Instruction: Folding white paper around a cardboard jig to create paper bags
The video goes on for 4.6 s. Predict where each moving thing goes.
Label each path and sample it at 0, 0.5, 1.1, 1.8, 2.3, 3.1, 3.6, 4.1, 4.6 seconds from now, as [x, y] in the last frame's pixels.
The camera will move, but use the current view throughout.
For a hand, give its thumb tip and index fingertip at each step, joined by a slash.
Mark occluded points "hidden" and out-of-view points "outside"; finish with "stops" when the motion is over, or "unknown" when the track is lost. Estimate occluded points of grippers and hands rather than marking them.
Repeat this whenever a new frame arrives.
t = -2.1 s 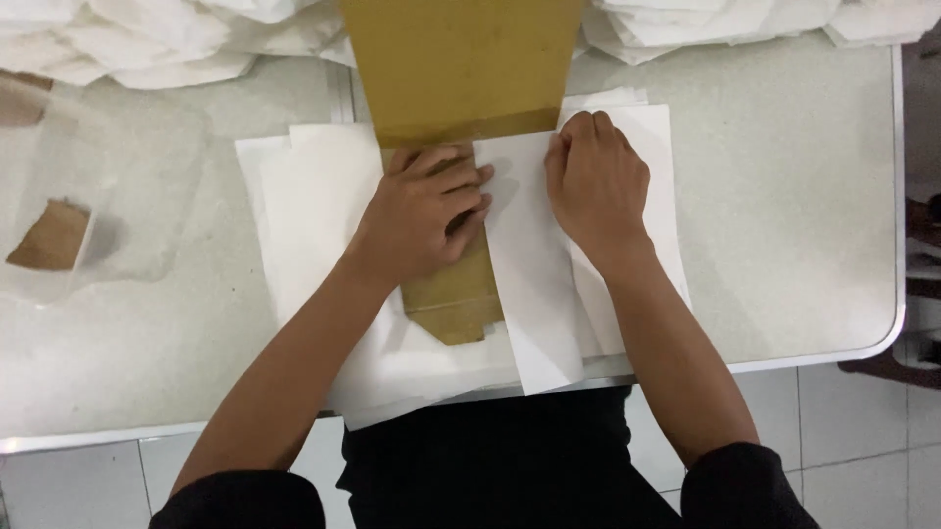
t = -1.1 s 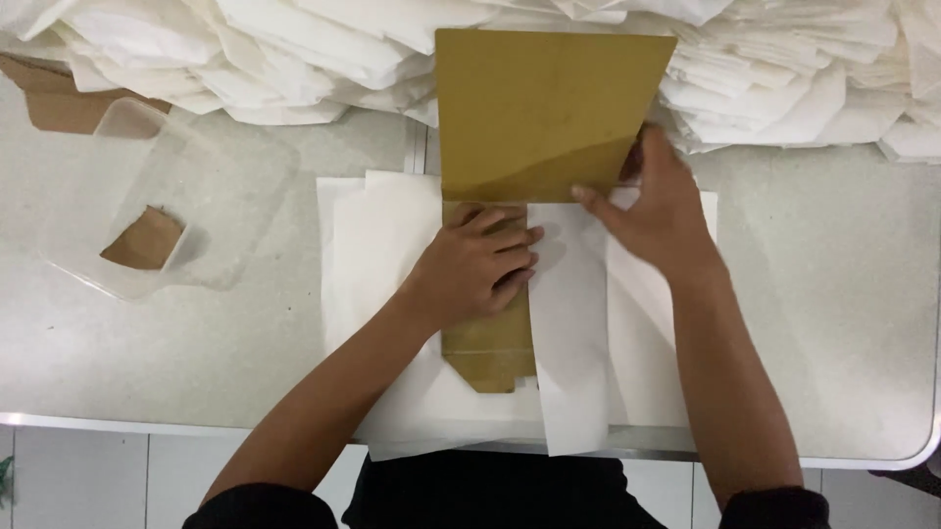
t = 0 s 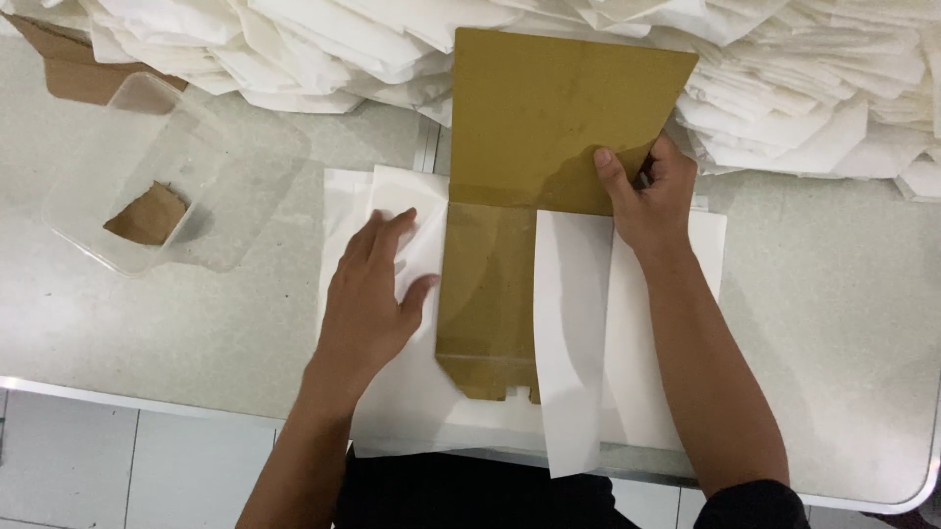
mustard-yellow hinged cardboard jig: [535, 185] [536, 182] [535, 177] [534, 165] [537, 159] [533, 156] [545, 164] stops
white paper sheet: [566, 335] [568, 335] [489, 330] [540, 326] [544, 327] [533, 325] [528, 333] [534, 332] [535, 337]
left hand: [427, 274]/[409, 216] [429, 319]/[325, 240] [495, 308]/[481, 254] [528, 304]/[527, 255] [527, 293]/[526, 247] [523, 292]/[527, 244] [532, 308]/[541, 267] [534, 313]/[544, 299] [531, 317]/[546, 309]
right hand: [605, 154]/[613, 154] [577, 168]/[613, 151] [569, 171]/[636, 131] [535, 203]/[667, 102] [551, 195]/[674, 105] [542, 332]/[535, 267] [535, 341]/[554, 261] [552, 236]/[582, 196] [533, 214]/[651, 157]

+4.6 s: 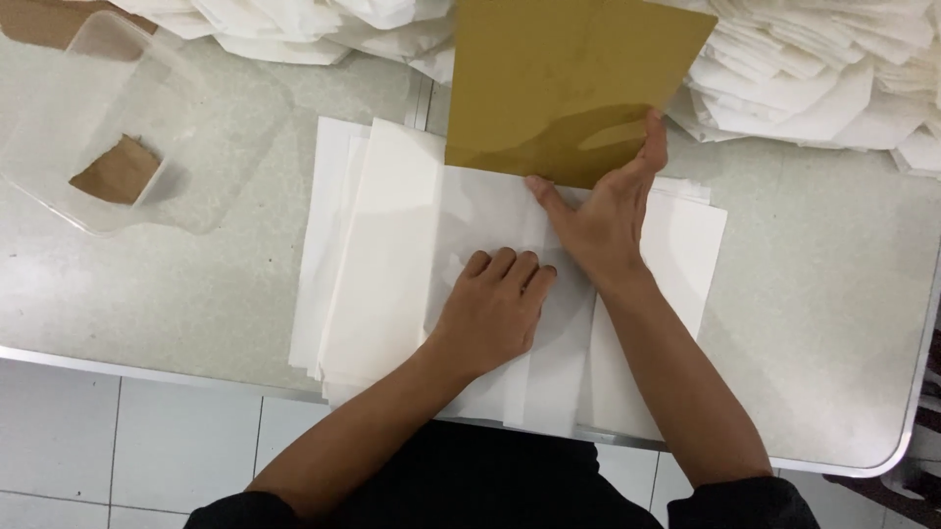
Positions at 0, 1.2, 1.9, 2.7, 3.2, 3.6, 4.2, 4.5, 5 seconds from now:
mustard-yellow hinged cardboard jig: [547, 121] [564, 108] stops
white paper sheet: [529, 306] [524, 288] stops
left hand: [526, 285]/[541, 278] [449, 168]/[448, 176] [425, 189]/[444, 177] [417, 240]/[432, 254] [423, 197]/[437, 204] [428, 275]/[428, 298] [444, 175]/[441, 192] [431, 221]/[433, 232] [432, 224]/[429, 243]
right hand: [531, 179]/[655, 120] [547, 161]/[684, 97] stops

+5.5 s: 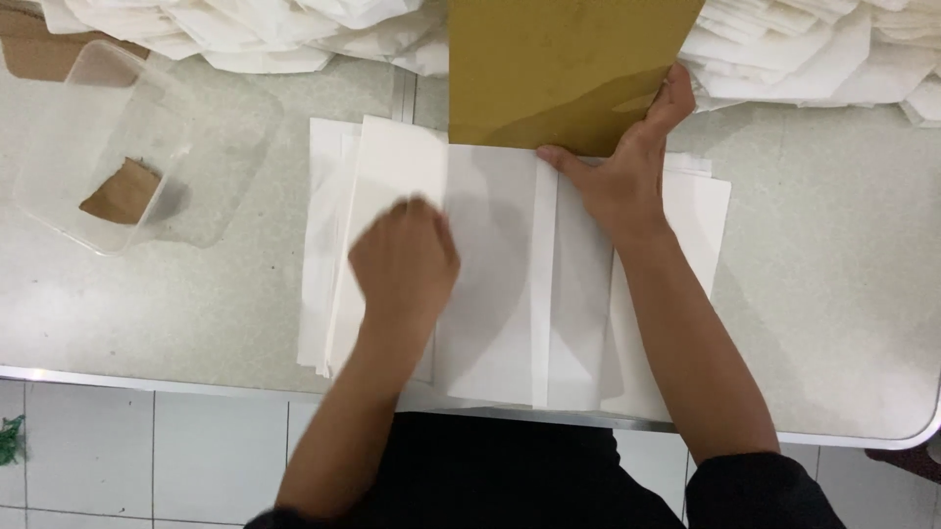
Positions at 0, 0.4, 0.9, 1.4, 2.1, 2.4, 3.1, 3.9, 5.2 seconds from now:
mustard-yellow hinged cardboard jig: [547, 91] [545, 94] [549, 87] [539, 106] [528, 118] [523, 183] [521, 192] [496, 204] [522, 299]
white paper sheet: [525, 276] [524, 275] [519, 272] [510, 269] [514, 275] [508, 317] [508, 342] [619, 359] [536, 142]
left hand: [433, 215]/[430, 233] [429, 200]/[430, 217] [452, 144]/[442, 101] [455, 150]/[420, 112] [562, 302]/[556, 224] [585, 405]/[596, 319] [516, 267]/[516, 202] [376, 195]/[393, 179] [459, 218]/[445, 194]
right hand: [538, 145]/[659, 65] [539, 142]/[662, 63] [563, 141]/[664, 68] [635, 121]/[627, 115] [660, 126]/[672, 110] [624, 248]/[641, 217] [568, 175]/[607, 144] [601, 165]/[580, 106] [526, 197]/[545, 201]

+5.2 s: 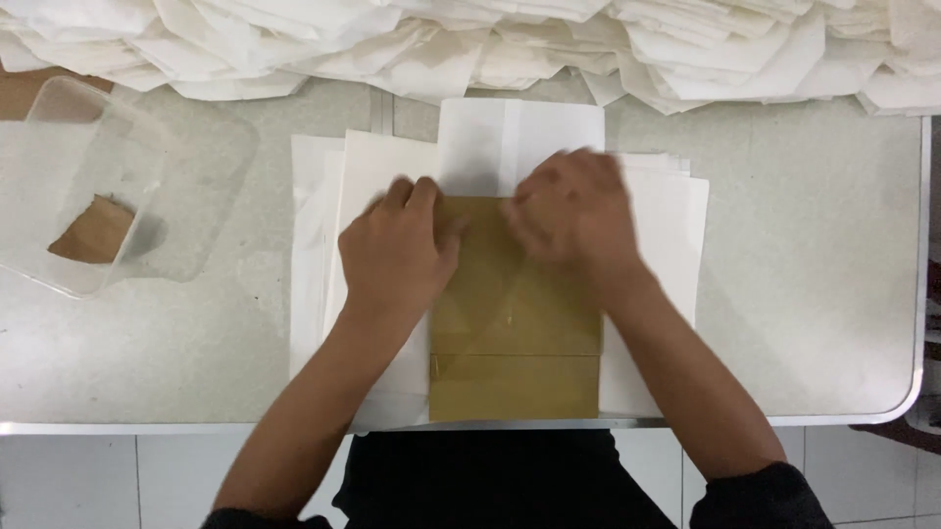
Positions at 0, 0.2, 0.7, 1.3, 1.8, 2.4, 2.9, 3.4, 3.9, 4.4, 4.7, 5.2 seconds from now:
mustard-yellow hinged cardboard jig: [515, 306] [517, 304] [518, 306] [514, 286] [514, 287] [521, 290] [524, 291] [525, 294] [521, 299] [520, 307] stops
white paper sheet: [518, 150] [520, 148] [522, 150] [519, 145] [518, 162] [515, 167] [517, 172] [520, 173] [524, 187] [524, 194] stops
left hand: [447, 230]/[430, 207] [484, 198]/[455, 158] [487, 197]/[469, 156] [474, 181]/[471, 152] [477, 189]/[489, 174] [457, 188]/[485, 196] [468, 210]/[494, 218] [469, 232]/[506, 228] [515, 240]/[525, 177] [512, 260]/[546, 225] [512, 260]/[542, 239] [512, 262]/[542, 237]
right hand: [511, 204]/[530, 207] [545, 159]/[564, 160] [564, 170]/[577, 161] [572, 176]/[573, 174] [571, 187]/[554, 182] [579, 187]/[545, 181] [527, 225]/[516, 219] [512, 255]/[509, 256] [515, 278]/[510, 271] [589, 200]/[612, 190] [581, 202]/[607, 192] [576, 222]/[595, 216]

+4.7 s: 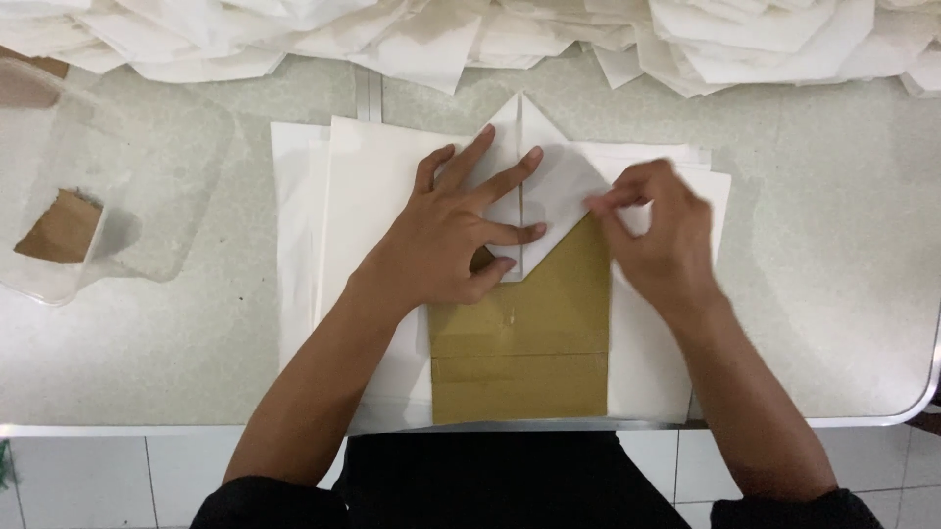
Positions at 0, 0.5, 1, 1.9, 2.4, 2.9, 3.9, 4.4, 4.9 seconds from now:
white paper sheet: [525, 191] [525, 192] [523, 191] [525, 193] [522, 191] [523, 194] [523, 193] [523, 190] [497, 192]
left hand: [512, 262]/[544, 239] [512, 264]/[544, 237] [511, 262]/[541, 241] [508, 262]/[542, 239] [505, 262]/[542, 238] [493, 247]/[543, 237] [492, 248]/[540, 239] [492, 254]/[550, 195] [441, 186]/[463, 115]
right hand: [588, 200]/[617, 190] [582, 221]/[603, 215] [617, 190]/[643, 183] [607, 199]/[628, 188] [597, 209]/[617, 193] [563, 238]/[579, 221] [559, 251]/[570, 240] [527, 264]/[532, 262] [498, 184]/[485, 163]

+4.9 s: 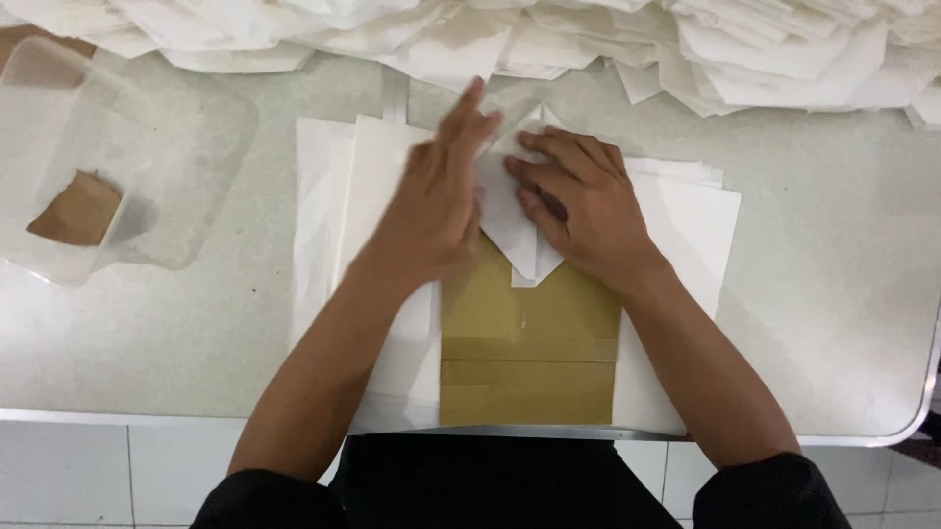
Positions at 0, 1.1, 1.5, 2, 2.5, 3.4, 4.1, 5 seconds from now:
white paper sheet: [522, 197] [531, 193] [531, 195] [537, 195] [537, 196] [536, 201] [540, 203] [530, 206]
left hand: [467, 188]/[497, 120] [441, 233]/[511, 177] [457, 226]/[505, 191] [474, 248]/[545, 213] [513, 275]/[561, 225] [515, 271]/[519, 210] [522, 273]/[501, 253] [516, 273]/[504, 242]
right hand: [523, 189]/[510, 168] [528, 191]/[518, 171] [528, 193]/[514, 165] [531, 192]/[525, 177] [530, 195]/[520, 164] [526, 193]/[526, 180] [470, 177]/[479, 177] [500, 144]/[505, 149]

